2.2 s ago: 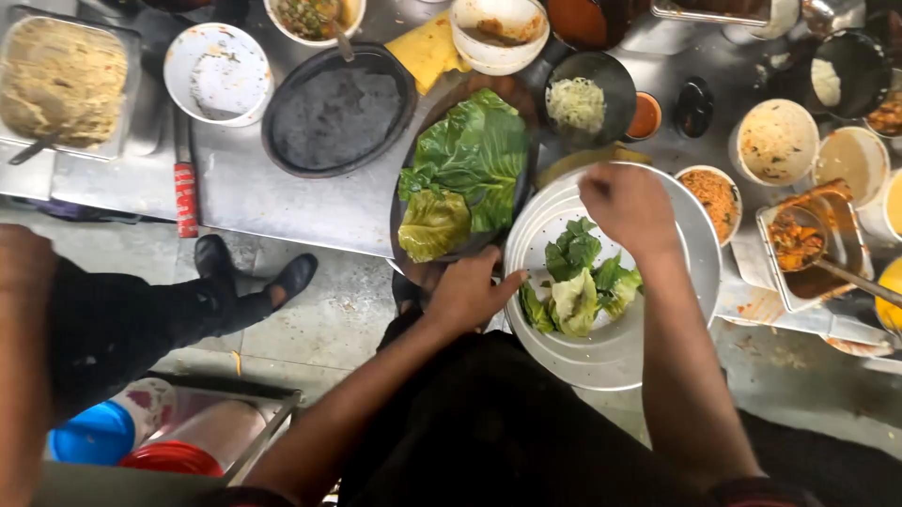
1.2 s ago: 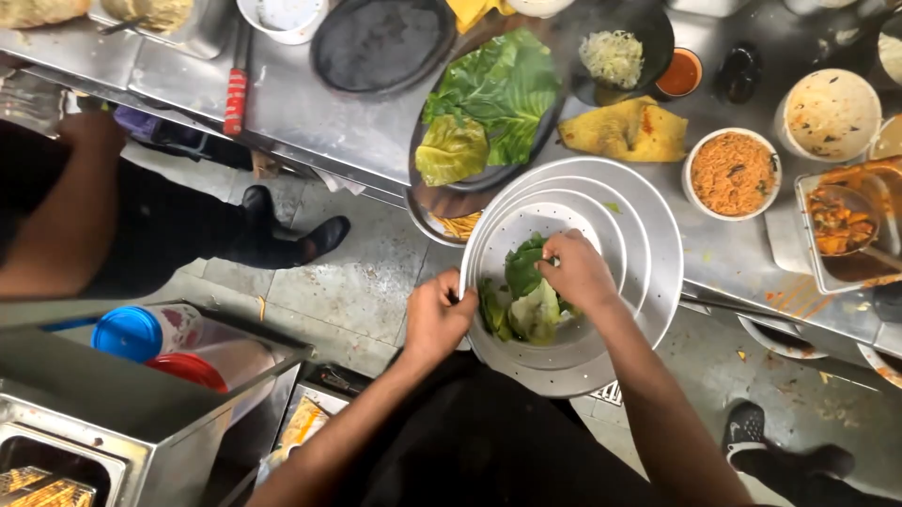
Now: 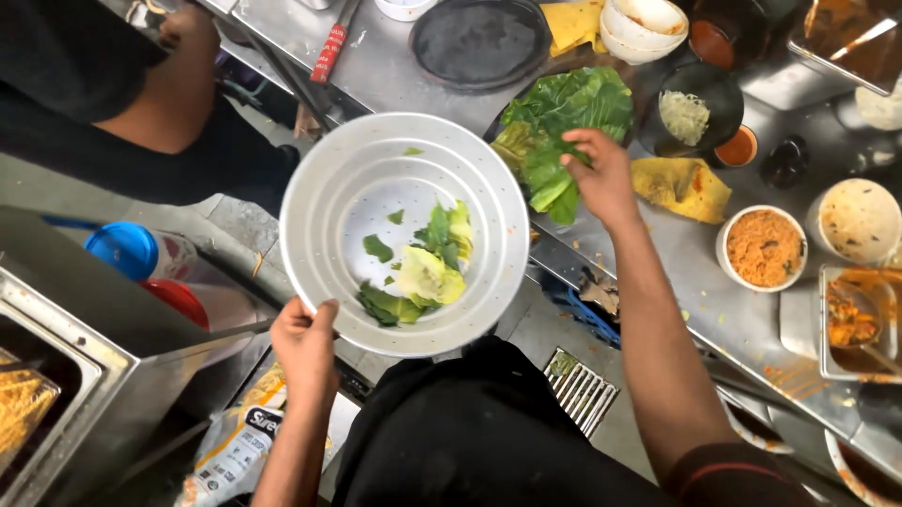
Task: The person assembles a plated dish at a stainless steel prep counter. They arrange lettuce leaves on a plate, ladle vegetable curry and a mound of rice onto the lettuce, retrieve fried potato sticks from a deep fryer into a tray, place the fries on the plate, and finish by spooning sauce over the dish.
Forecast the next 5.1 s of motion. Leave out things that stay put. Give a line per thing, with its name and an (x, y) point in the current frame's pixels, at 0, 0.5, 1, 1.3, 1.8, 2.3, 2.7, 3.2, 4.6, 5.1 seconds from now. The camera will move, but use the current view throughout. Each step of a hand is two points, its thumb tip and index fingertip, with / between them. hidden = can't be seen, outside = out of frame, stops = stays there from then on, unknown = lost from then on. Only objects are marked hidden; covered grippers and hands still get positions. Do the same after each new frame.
perforated aluminium colander: (404, 234) (365, 235) (386, 219) (435, 212) (463, 219) (464, 207) (467, 214) (466, 212) (408, 193) (395, 153)
broad green lettuce leaf: (551, 183) (531, 175) (559, 189) stops
folded dark green lettuce leaf: (388, 304) (388, 304) (388, 304) (388, 304) (388, 304) (388, 304) (423, 296) (419, 290) (461, 226) (661, 142)
left hand: (332, 303)/(333, 309) (320, 334)/(317, 331) (334, 311)/(331, 309) (361, 292)/(364, 294) (373, 289)/(366, 315) (374, 285)/(366, 310) (374, 285)/(368, 309) (370, 275)/(363, 300) (315, 233)/(305, 249) (306, 204)/(294, 218)
right hand: (565, 159)/(569, 136) (522, 168)/(516, 142) (567, 162)/(572, 147) (533, 206)/(528, 195) (490, 227)/(484, 208) (439, 284)/(437, 267) (442, 310)/(442, 296) (444, 306)/(438, 292) (487, 227)/(485, 228) (700, 168)/(707, 167)

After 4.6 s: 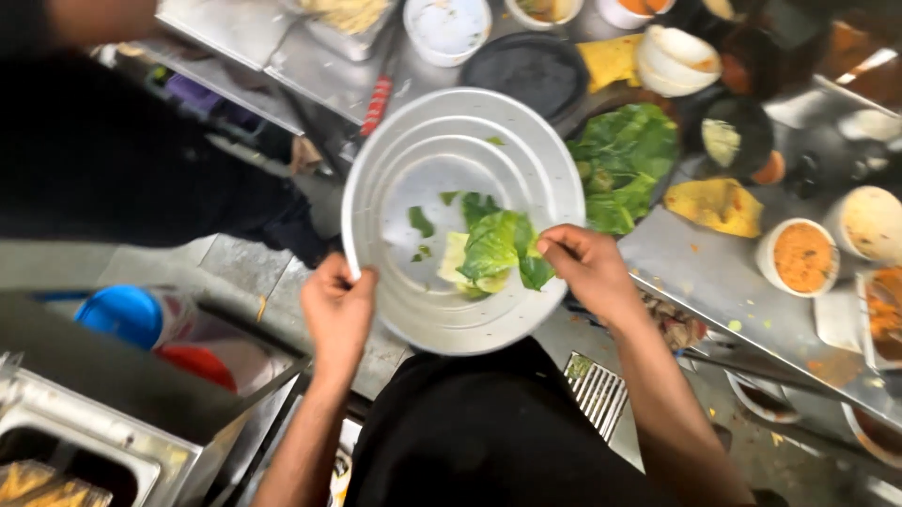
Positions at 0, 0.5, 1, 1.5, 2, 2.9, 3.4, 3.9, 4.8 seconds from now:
perforated aluminium colander: (462, 221) (501, 165) (529, 171) (491, 176) (423, 208) (391, 257) (375, 244) (388, 177) (405, 196)
folded dark green lettuce leaf: (502, 246) (671, 152) (635, 143) stops
left hand: (368, 270)/(362, 288) (362, 241)/(354, 257) (370, 247)/(364, 264) (353, 242)/(345, 259) (319, 268)/(313, 287) (326, 316)/(323, 329) (363, 291)/(362, 297) (385, 222)/(381, 220) (448, 307)/(459, 294)
right hand: (542, 248)/(537, 248) (721, 177)/(728, 176) (633, 223)/(642, 224) (648, 221)/(656, 217) (641, 194)/(645, 195) (617, 199)/(621, 197) (492, 348)/(490, 343) (507, 366)/(505, 364) (794, 324)/(776, 315)

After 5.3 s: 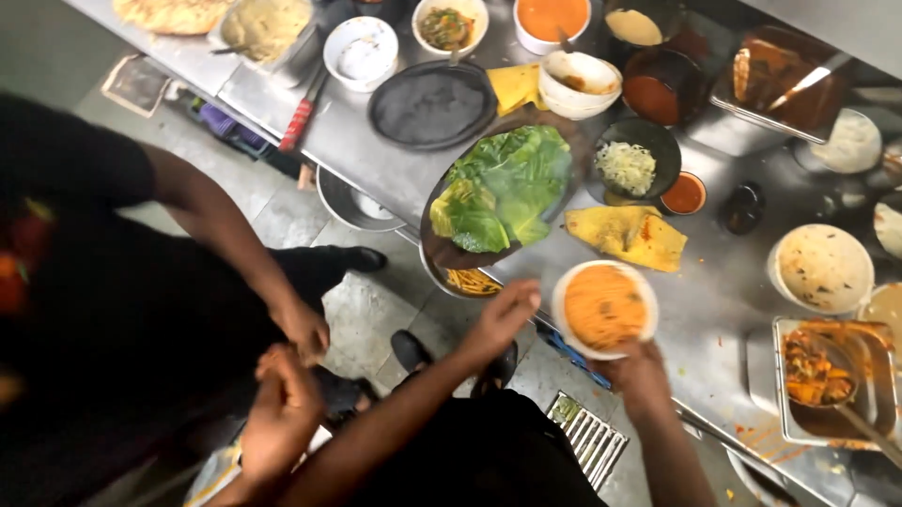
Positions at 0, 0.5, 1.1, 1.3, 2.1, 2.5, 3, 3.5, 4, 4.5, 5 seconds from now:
white rice bowl: (605, 308) (525, 300) (496, 186) (487, 181) (485, 184) (498, 185) (518, 200) (527, 207) (538, 200) (517, 148) (665, 290)
mound of orange rice: (605, 307) (524, 299) hidden hidden hidden hidden hidden hidden hidden (533, 203) (533, 203)
left hand: (533, 301)/(538, 294) (484, 250)/(499, 253) (365, 176)/(387, 184) (362, 182)/(382, 192) (387, 190)/(399, 193) (488, 183)/(494, 169) (531, 206)/(543, 170) (546, 213)/(567, 168) (543, 198)/(565, 149) (457, 160)/(461, 168) (453, 223)/(458, 222)
right hand: (626, 336)/(616, 322) (561, 283)/(526, 271) (499, 171)/(516, 152) (470, 184)/(496, 149) (476, 188)/(506, 153) (531, 242)/(554, 225) (564, 319)/(578, 305) (544, 274)/(562, 253) (545, 214)/(584, 220) (506, 179)/(516, 177) (623, 303)/(640, 302)

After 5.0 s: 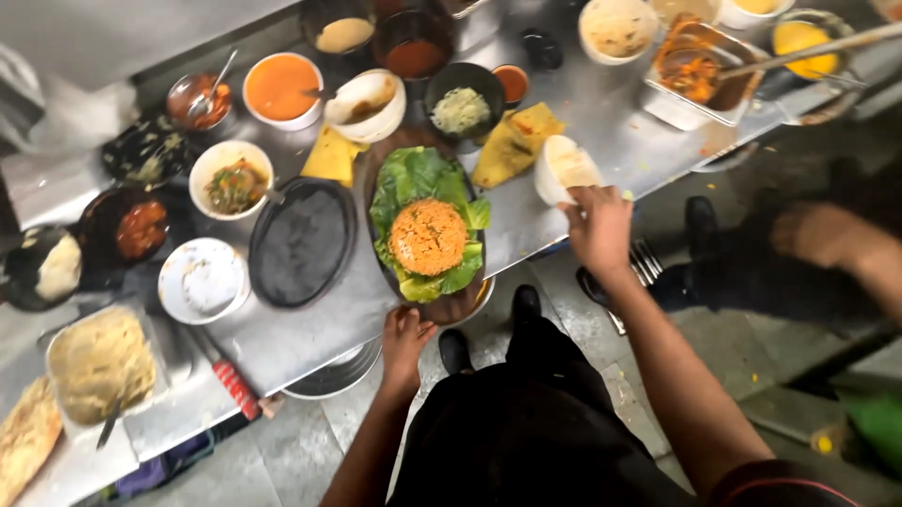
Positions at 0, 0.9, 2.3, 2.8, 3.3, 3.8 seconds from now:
white rice bowl: (568, 172) (573, 152) stops
square steel curry pan: (702, 73) (702, 73) (517, 102) (317, 181) (318, 204) (329, 215)
long steel ladle: (796, 56) (809, 64) (624, 213) (554, 248) (543, 270) (531, 272)
left hand: (411, 311)/(410, 306) (461, 300)/(466, 303) (492, 144)/(493, 143) (298, 217)/(297, 220) (295, 232)/(299, 245) (307, 232)/(308, 240)
right hand: (561, 208)/(567, 195) outside (729, 301)/(691, 273) (596, 332)/(585, 304) (552, 343)/(562, 332) (545, 338)/(556, 330)

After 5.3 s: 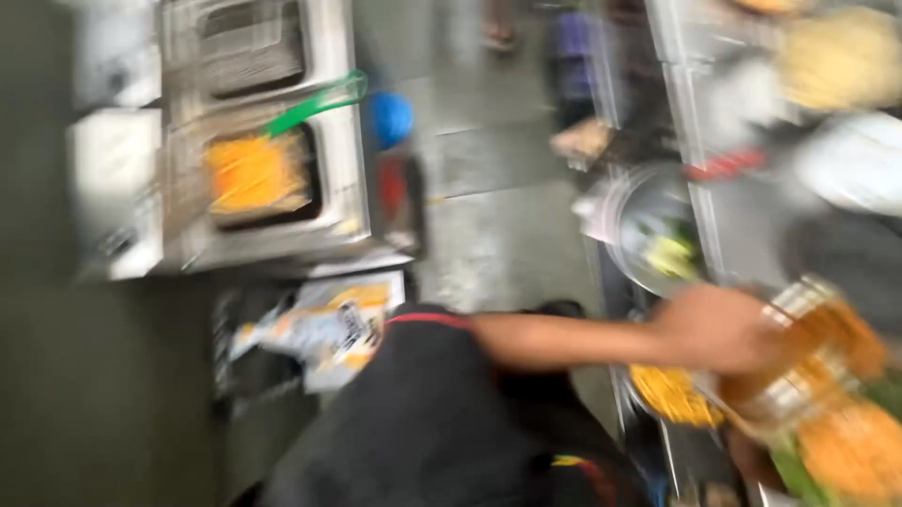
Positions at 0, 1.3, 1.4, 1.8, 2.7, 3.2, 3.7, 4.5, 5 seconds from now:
square steel curry pan: (803, 359) outside outside outside outside outside outside outside outside
left hand: (760, 348)/(740, 335) outside outside outside outside outside outside outside outside
right hand: (686, 488)/(716, 496) outside outside outside outside outside outside outside outside

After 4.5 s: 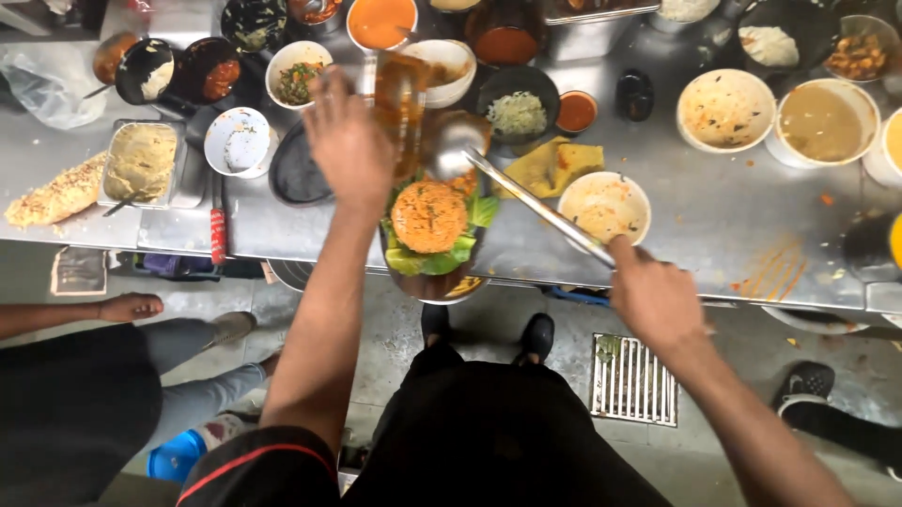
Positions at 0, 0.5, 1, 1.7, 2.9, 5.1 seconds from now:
square steel curry pan: (395, 115) (493, 172) (780, 223) (774, 220) (774, 220) hidden
long steel ladle: (550, 214) (603, 253) (829, 339) (821, 301) (807, 267) hidden
round steel tray of fries: (458, 289) (458, 289) (458, 289) (458, 289) (458, 289) (483, 312)
left hand: (359, 120)/(356, 104) (448, 185)/(445, 194) (739, 208)/(723, 215) (725, 235)/(710, 236) (652, 185)/(646, 190) (464, 396)/(460, 388)
right hand: (621, 279)/(619, 254) (652, 344)/(654, 336) (822, 418)/(817, 410) (829, 381)/(810, 362) (799, 299)/(832, 273) (574, 299)/(558, 305)

